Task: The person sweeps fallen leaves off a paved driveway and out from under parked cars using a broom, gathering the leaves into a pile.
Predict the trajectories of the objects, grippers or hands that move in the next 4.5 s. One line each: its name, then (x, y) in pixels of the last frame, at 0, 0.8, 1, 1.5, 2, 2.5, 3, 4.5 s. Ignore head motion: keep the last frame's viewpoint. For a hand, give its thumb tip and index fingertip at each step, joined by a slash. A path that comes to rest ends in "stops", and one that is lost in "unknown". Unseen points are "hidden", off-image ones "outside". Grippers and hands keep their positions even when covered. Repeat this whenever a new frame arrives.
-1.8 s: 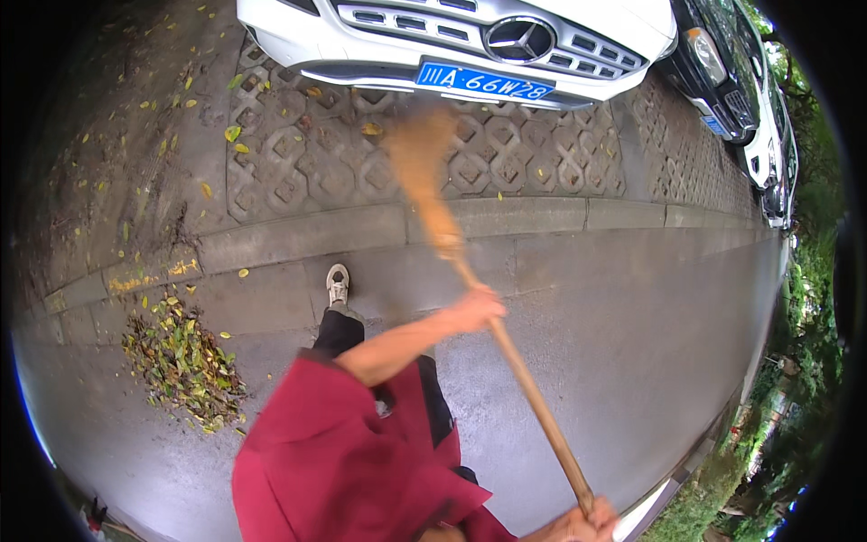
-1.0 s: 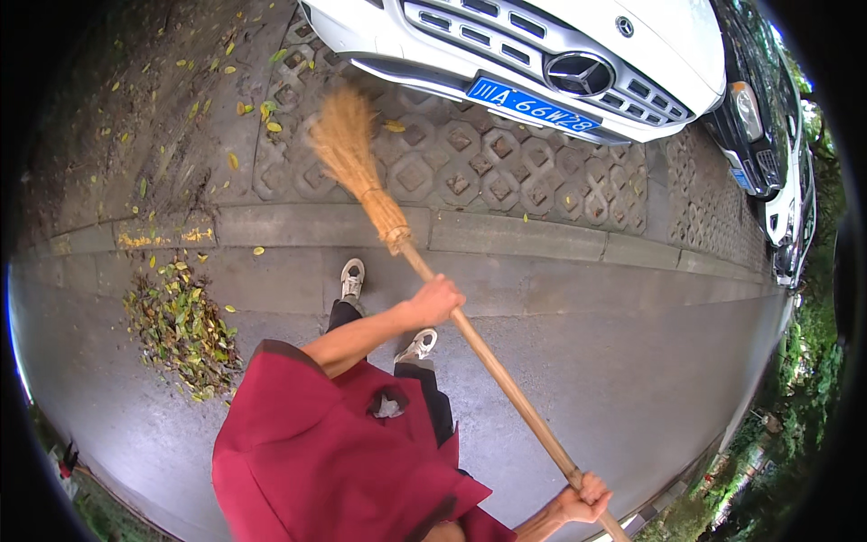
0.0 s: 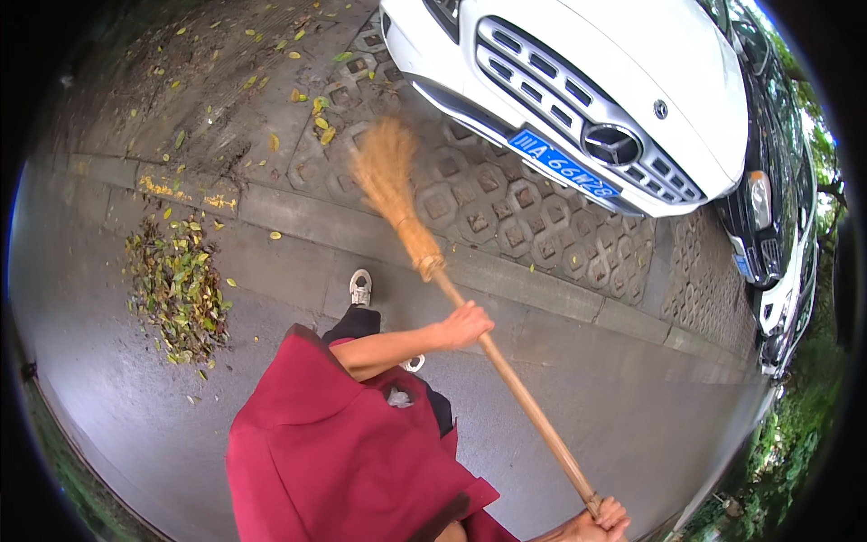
straw broom with bamboo handle: (467, 314) (446, 218) (452, 197) outside outside outside outside outside
left hand: (485, 334)/(487, 333) (460, 226)/(461, 224) (469, 201)/(469, 196) outside outside outside outside outside
right hand: (630, 525)/(609, 532) (757, 228)/(752, 248) (765, 192)/(762, 209) unknown

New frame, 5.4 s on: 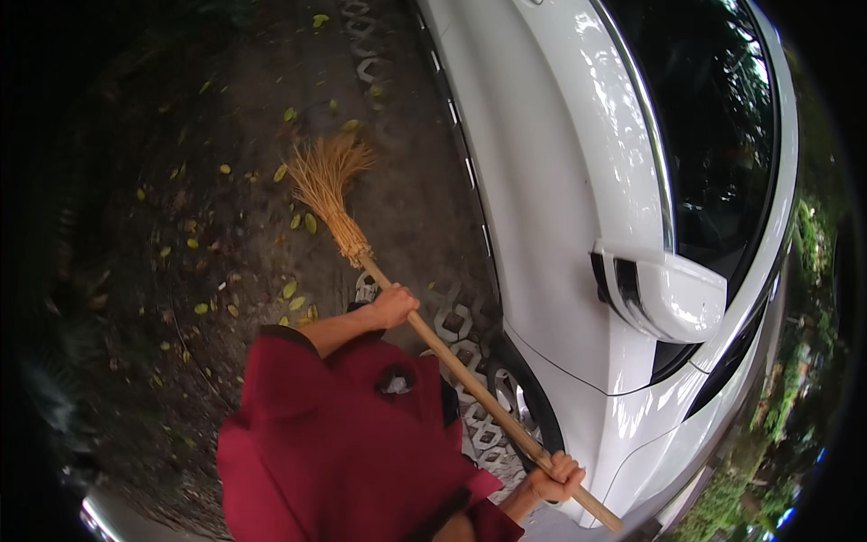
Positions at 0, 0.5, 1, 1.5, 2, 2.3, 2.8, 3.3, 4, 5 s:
straw broom with bamboo handle: (423, 331) (409, 310) (430, 240) (315, 121) (331, 64) (349, 18) outside outside (303, 48) (467, 297)
left hand: (412, 320)/(412, 318) (406, 307)/(410, 304) (435, 269)/(436, 270) (323, 138)/(325, 136) (327, 80)/(330, 79) (354, 40)/(357, 37) (308, 2)/(311, 0) (307, 1)/(309, 0) (296, 15)/(296, 18) (416, 137)/(415, 135)
right hand: (586, 477)/(566, 487) (567, 478)/(547, 490) (562, 481)/(536, 493) (489, 290)/(461, 314) (445, 105)/(422, 122) (452, 31)/(426, 44) outside outside (345, 78)/(331, 82) (520, 382)/(504, 379)

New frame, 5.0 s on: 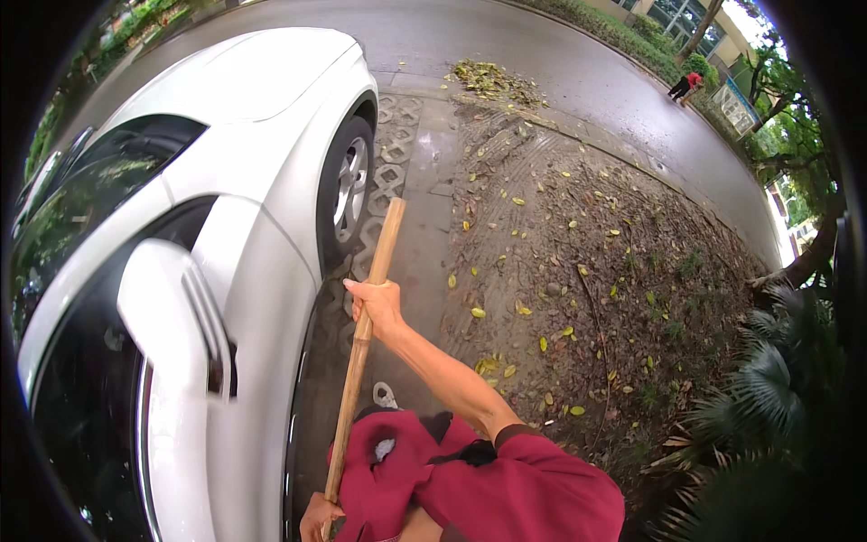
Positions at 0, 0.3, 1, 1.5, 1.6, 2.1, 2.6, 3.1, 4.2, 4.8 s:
straw broom with bamboo handle: (355, 373) (370, 270) (384, 116) (391, 69) (394, 60) (393, 35) (400, 21) (405, 13) (407, 2) (436, 7)
pile of fallen leaves: (494, 81) (494, 81) (494, 81) (494, 81) (494, 81) (494, 81) (494, 81) (494, 81) (494, 81) (466, 16)
left hand: (338, 503)/(338, 503) (365, 393)/(363, 396) (382, 190)/(379, 196) (404, 123)/(400, 127) (407, 111)/(403, 116) (419, 80)/(416, 84) (418, 59)/(415, 62) (420, 39)/(417, 42) (410, 1)/(410, 1) (444, 24)/(444, 24)
right hand: (349, 285)/(362, 298) (369, 187)/(377, 199) (377, 61)/(385, 65) (385, 31)/(393, 34) (387, 22)/(394, 25) (384, 4)/(388, 7) outside outside outside outside

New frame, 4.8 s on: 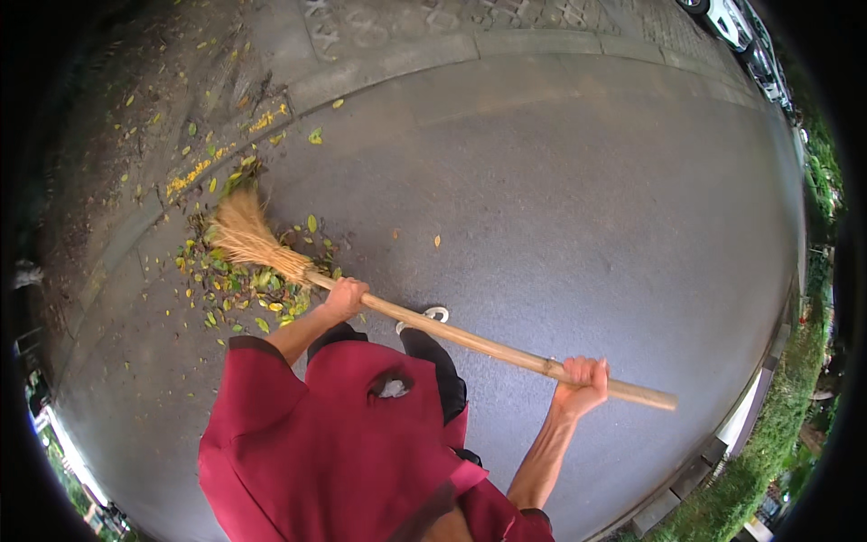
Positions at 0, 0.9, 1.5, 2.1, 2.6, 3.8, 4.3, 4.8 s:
straw broom with bamboo handle: (413, 318) (288, 273) (443, 449) (333, 438) (315, 413) (313, 500) (348, 528) (247, 490)
pile of fallen leaves: (251, 271) (162, 243) (221, 337) (180, 322) (146, 378) (146, 378) (146, 378) (127, 407)
left hand: (366, 301)/(364, 300) (292, 263)/(290, 261) (458, 481)/(454, 480) (312, 401)/(313, 400) (337, 418)/(334, 417) (319, 502)/(322, 503) (356, 529)/(355, 530) (243, 463)/(244, 463)
right hand: (607, 365)/(597, 388) (466, 338)/(451, 373) outside (455, 517)/(449, 523) outside outside outside outside

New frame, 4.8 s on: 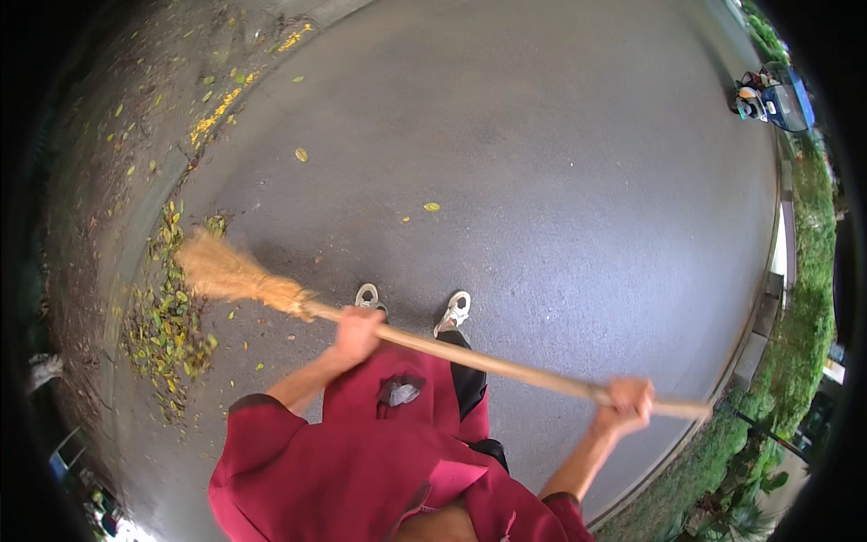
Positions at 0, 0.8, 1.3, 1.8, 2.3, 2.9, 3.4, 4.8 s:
straw broom with bamboo handle: (406, 339) (366, 362) (508, 426) (409, 453) (296, 408) (213, 311) (237, 175) (161, 162)
pile of fallen leaves: (168, 322) (164, 340) (170, 328) (170, 328) (170, 328) (105, 351) (160, 364) (160, 364)
left hand: (378, 327)/(380, 324) (312, 332)/(312, 330) (519, 433)/(521, 433) (381, 416)/(380, 415) (327, 402)/(323, 401) (217, 317)/(218, 314) (277, 189)/(273, 187) (218, 156)/(208, 157)
right hand: (648, 391)/(637, 406) (515, 399)/(510, 415) outside (543, 521)/(536, 523) outside (252, 271)/(263, 284) outside unknown

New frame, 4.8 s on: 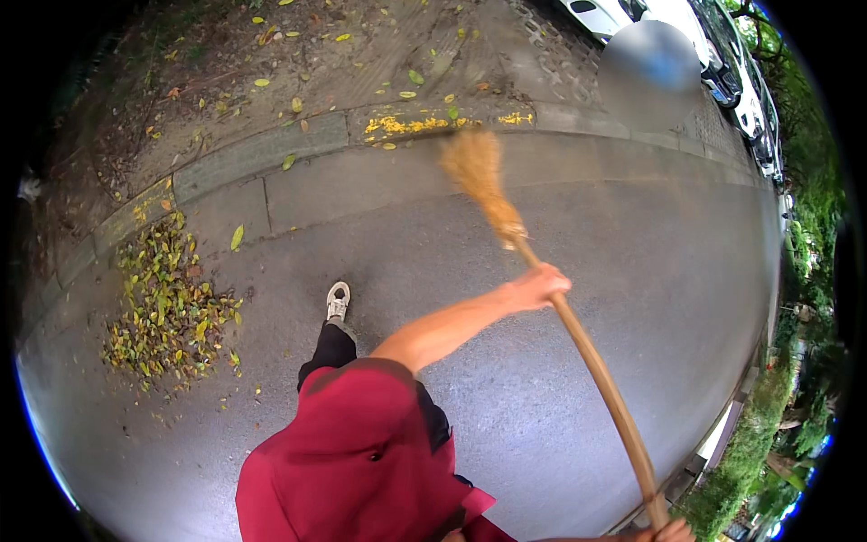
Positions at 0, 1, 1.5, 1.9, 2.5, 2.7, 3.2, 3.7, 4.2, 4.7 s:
straw broom with bamboo handle: (558, 301) (351, 229) (191, 347) (290, 395) (154, 376) (162, 405) (286, 507) (173, 450) (197, 476) (164, 465)
pile of fallen leaves: (165, 305) (165, 305) (120, 297) (119, 343) (98, 350) (103, 364) (123, 389) (98, 391) (84, 382) (107, 399)
left hand: (548, 299)/(545, 296) (377, 234)/(374, 227) (174, 330)/(171, 330) (310, 420)/(306, 418) (168, 349)/(167, 349) (172, 390)/(171, 389) (311, 511)/(306, 512) (172, 415)/(171, 413) (225, 472)/(220, 471) (145, 414)/(146, 414)
right hand: outside (596, 510)/(568, 518) (282, 371)/(294, 388) outside (217, 496)/(212, 500) outside outside outside unknown

